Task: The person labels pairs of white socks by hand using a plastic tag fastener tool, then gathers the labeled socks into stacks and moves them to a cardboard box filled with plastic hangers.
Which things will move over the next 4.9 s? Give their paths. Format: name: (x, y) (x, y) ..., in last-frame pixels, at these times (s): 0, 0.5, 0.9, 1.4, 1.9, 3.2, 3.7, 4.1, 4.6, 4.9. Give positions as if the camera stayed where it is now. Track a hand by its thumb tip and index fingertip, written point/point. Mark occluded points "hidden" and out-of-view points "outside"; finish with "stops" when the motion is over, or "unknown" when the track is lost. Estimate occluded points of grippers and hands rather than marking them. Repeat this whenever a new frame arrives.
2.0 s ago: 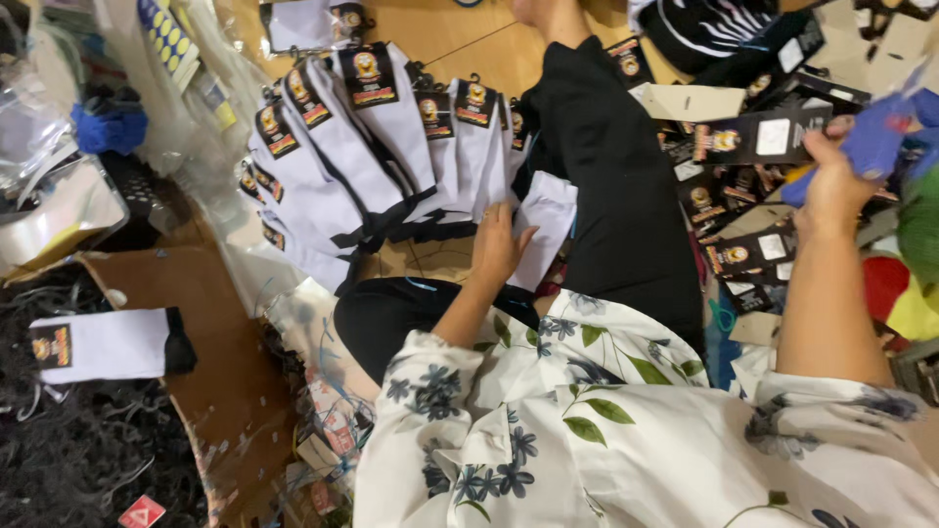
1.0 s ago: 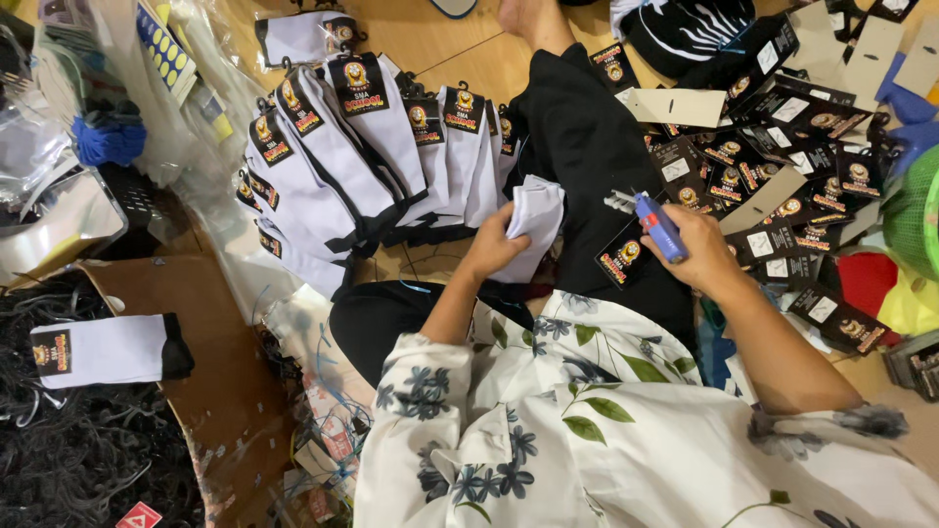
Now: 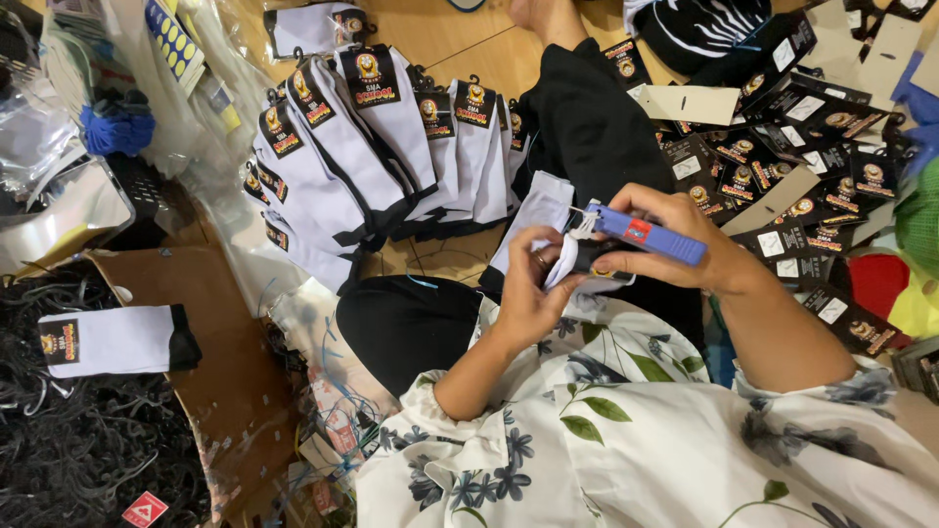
blue tagging gun: (646, 235) (608, 270) (592, 267) (591, 270) (596, 265) (640, 61) (661, 118) (761, 114) (680, 190) (694, 184)
pair of white socks: (566, 261) (523, 241) (522, 249) (522, 254) (525, 254) (331, 146) (351, 170) stops
black sock label card: (594, 260) (533, 216) (537, 219) (545, 222) (535, 226) (322, 79) (329, 124) stops
black sock label card: hidden hidden hidden hidden hidden hidden hidden (717, 125) (646, 217) (653, 213)
left hand: (582, 278)/(550, 235) (531, 236)/(521, 238) (540, 247)/(530, 238) (537, 254)/(526, 239) (552, 259)/(554, 243) (412, 121)/(345, 63) (394, 108)/(313, 68) (541, 222)/(524, 189) (544, 215)/(544, 211) (539, 220)/(540, 212)
right hand: (597, 268)/(606, 231) (576, 273)/(587, 263) (564, 266)/(574, 263) (558, 271)/(567, 266) (560, 271)/(572, 287) (639, 80)/(647, 62) (664, 141)/(670, 118) (707, 125)/(722, 113) (656, 202)/(658, 185) (659, 195)/(663, 178)

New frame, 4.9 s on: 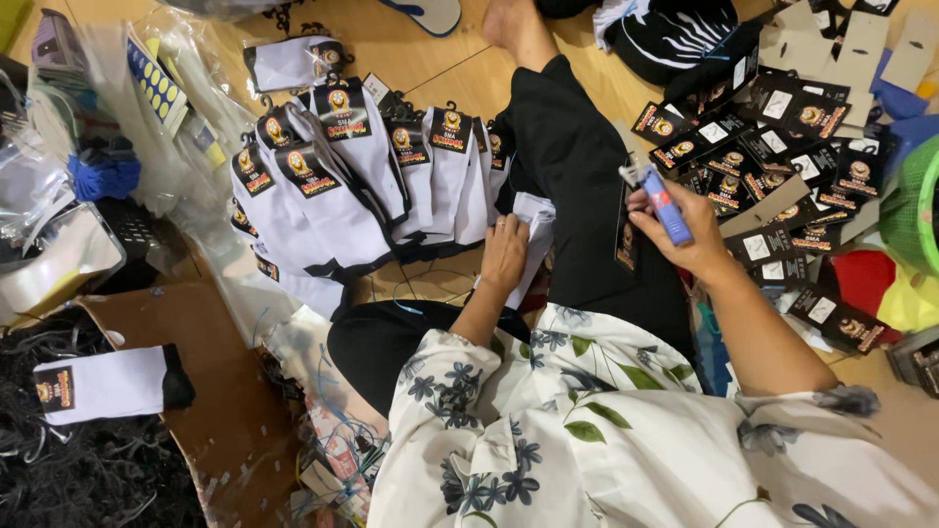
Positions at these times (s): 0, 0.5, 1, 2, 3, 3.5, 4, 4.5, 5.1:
blue tagging gun: (665, 205) (686, 206) (600, 257) (607, 272) (570, 295) (581, 287) (601, 272) (672, 152) (671, 188)
pair of white socks: (531, 242) (522, 257) (536, 303) (524, 288) (506, 278) (499, 282) (502, 263) (379, 154) (367, 162)
black sock label card: (627, 235) (630, 222) (567, 286) (525, 243) (526, 248) (516, 252) (496, 228) (349, 109) (343, 119)
left hand: (522, 240)/(523, 233) (529, 247)/(517, 214) (548, 276)/(555, 238) (531, 264)/(519, 253) (524, 279)/(508, 262) (534, 284)/(535, 270) (488, 252)/(486, 231) (356, 142)/(314, 106) (341, 145)/(268, 118)
right hand: (631, 217)/(634, 200) (629, 214)/(635, 196) (559, 267)/(557, 239) (573, 283)/(584, 263) (541, 298)/(552, 291) (544, 297)/(559, 299) (564, 280)/(567, 298) (653, 166)/(675, 159) (657, 210)/(672, 192)

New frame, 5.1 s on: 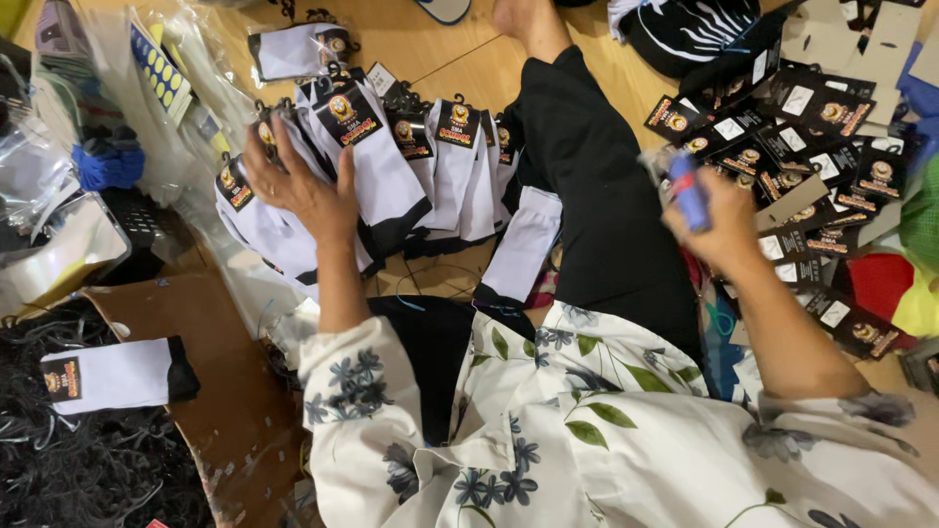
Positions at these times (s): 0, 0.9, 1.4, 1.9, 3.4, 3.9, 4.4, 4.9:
blue tagging gun: (687, 191) (696, 195) (717, 189) (635, 251) (584, 287) (590, 279) (611, 276) (703, 176)
pair of white socks: (521, 249) (544, 236) (545, 237) (550, 281) (517, 265) (527, 277) (535, 273) (329, 152)
black sock label card: (659, 173) (656, 207) (661, 206) (584, 257) (529, 237) (530, 241) (530, 242) (299, 104)
left hand: (348, 144)/(273, 117) (534, 241)/(546, 228) (529, 246)/(532, 231) (567, 265)/(559, 243) (532, 268)/(513, 250) (541, 263)/(545, 253) (521, 260)/(519, 236) (326, 141)/(270, 137)
right hand: (670, 213)/(687, 195) (664, 206)/(667, 193) (677, 193)/(684, 182) (591, 247)/(598, 231) (557, 289)/(569, 286) (555, 294)/(574, 296) (571, 286)/(581, 307) (681, 192)/(692, 187)

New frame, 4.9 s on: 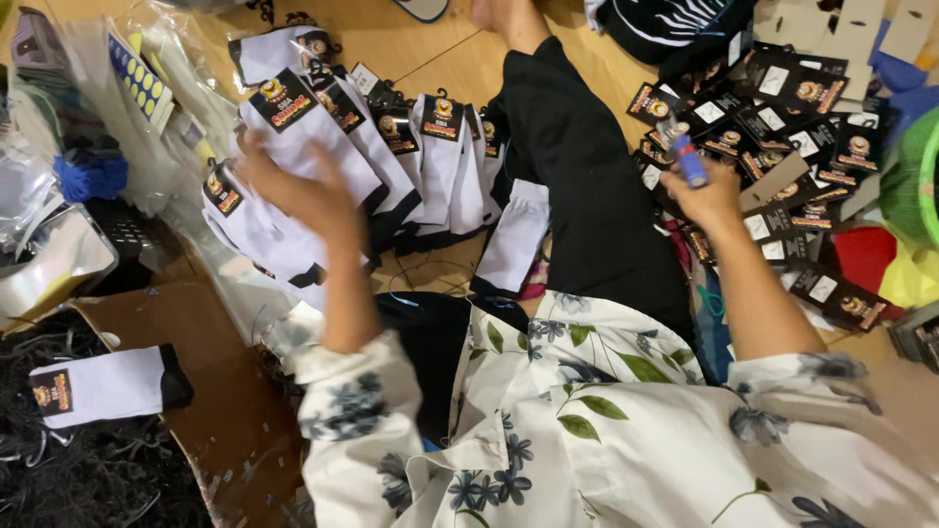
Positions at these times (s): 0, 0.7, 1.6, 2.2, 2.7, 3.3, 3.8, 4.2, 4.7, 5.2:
blue tagging gun: (687, 158) (749, 157) (598, 225) (621, 210) (578, 254) (571, 252) (586, 245) (748, 182) (664, 101) (713, 98)
pair of white socks: (512, 239) (534, 226) (552, 273) (533, 251) (503, 236) (504, 243) (518, 230) (512, 160) (502, 148) (502, 148)
pair of white socks: hidden hidden (486, 230) (486, 230) (486, 230) (486, 230) (486, 230) (486, 230) (486, 230) (517, 182)
black sock label card: hidden (708, 165) (570, 264) (563, 247) (510, 208) (518, 206) (528, 205) (519, 109) (505, 110) (505, 110)
left hand: (310, 137)/(253, 133) (517, 229)/(520, 220) (541, 256)/(558, 240) (548, 260)/(538, 243) (501, 233)/(492, 229) (529, 248)/(520, 215) (535, 243)/(534, 216) (502, 119)/(473, 73) (524, 230)/(503, 208) (528, 250)/(522, 240)
right hand: (665, 176)/(676, 170) (711, 161)/(723, 155) (551, 253)/(556, 214) (569, 221)/(584, 200) (547, 261)/(558, 256) (542, 261)/(555, 259) (557, 236)/(566, 274) (703, 178)/(687, 186) (664, 121)/(676, 104) (687, 123)/(692, 111)

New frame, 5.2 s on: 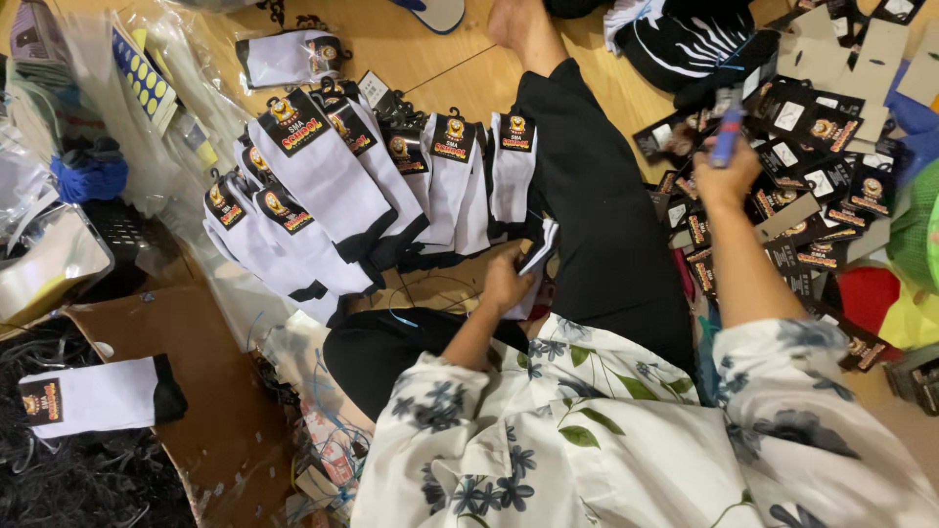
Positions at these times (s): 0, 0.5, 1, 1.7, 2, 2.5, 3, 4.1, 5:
blue tagging gun: (726, 132) (752, 242) (627, 294) (592, 313) (579, 315) (585, 320) (599, 293) (688, 233) (688, 233)
pair of white socks: (534, 261) (572, 480) outside (502, 326) (507, 321) (520, 319) (528, 290) (512, 173) (512, 173)
black sock label card: (672, 135) (667, 239) (588, 309) (521, 240) (528, 244) (552, 258) (543, 244) (513, 136) (513, 136)
bundle of black and white socks: (685, 41) (685, 41) (685, 41) (685, 41) (685, 41) (685, 41) (685, 41) (685, 41) (707, 141)
left hand: (532, 274)/(526, 263) (562, 283)/(556, 269) (570, 327)/(557, 276) (516, 272)/(506, 265) (522, 282)/(509, 265) (526, 297)/(522, 275) (548, 286)/(556, 271) (536, 229)/(526, 200) (578, 250)/(569, 219)
right hand: (698, 155)/(704, 143) (672, 226)/(695, 207) (586, 304)/(591, 267) (561, 315)/(573, 301) (551, 310)/(565, 301) (553, 309)/(572, 308) (562, 290)/(574, 322) (697, 110)/(711, 80) (769, 182)/(791, 169)

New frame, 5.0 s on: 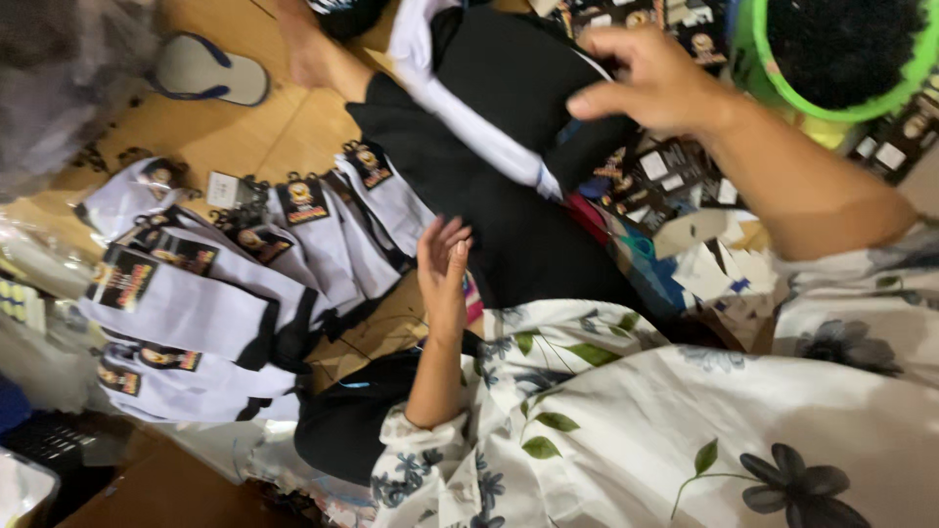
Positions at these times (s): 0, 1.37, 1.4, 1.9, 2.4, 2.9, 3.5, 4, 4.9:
bundle of black and white socks: (506, 95) (547, 297) (543, 299) (517, 287) (514, 280) (508, 271) (486, 282) stops
green-handled scissors: (634, 257) (631, 234) (631, 232) (570, 282) (553, 262) (603, 296) (620, 329) (619, 339) (645, 247)
left hand: (459, 246)/(441, 220) (525, 278)/(500, 270) (523, 283)/(498, 276) (510, 269)/(491, 257) (503, 263)/(482, 255) (480, 265)/(421, 262) (566, 345)/(550, 334) (568, 335)/(546, 342) (488, 320)/(472, 298)
right hand: (572, 109)/(585, 87) (633, 255)/(631, 240) (633, 251)/(627, 235) (557, 276)/(561, 285) (547, 253)/(556, 267) (606, 292)/(592, 286) (621, 333)/(611, 323) (622, 343)/(617, 346) (654, 268)/(637, 220)

